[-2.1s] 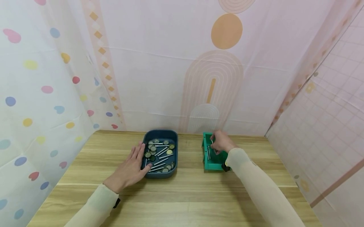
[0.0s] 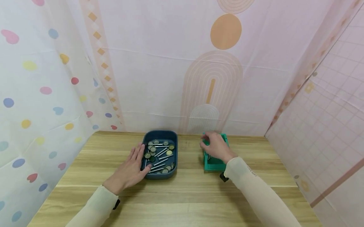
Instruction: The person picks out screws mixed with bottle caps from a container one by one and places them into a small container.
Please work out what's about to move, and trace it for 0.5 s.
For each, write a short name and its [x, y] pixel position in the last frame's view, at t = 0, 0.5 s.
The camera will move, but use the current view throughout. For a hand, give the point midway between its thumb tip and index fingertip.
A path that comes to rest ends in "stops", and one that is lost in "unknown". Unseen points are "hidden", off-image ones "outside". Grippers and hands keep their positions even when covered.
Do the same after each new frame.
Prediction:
right hand: [191, 141] [171, 145]

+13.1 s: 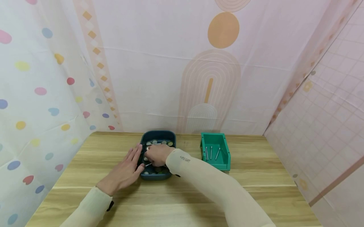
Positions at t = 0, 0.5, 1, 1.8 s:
long silver screw: [149, 164] [152, 155] [154, 149] [164, 146]
right hand: [145, 162] [147, 154] [146, 150] [154, 145]

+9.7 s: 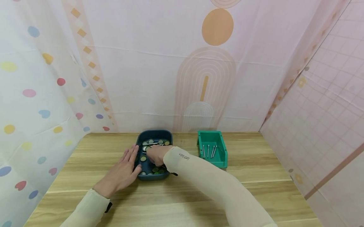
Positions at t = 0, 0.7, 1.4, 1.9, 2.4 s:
right hand: [148, 163] [147, 165] [145, 162] [146, 159] [151, 154]

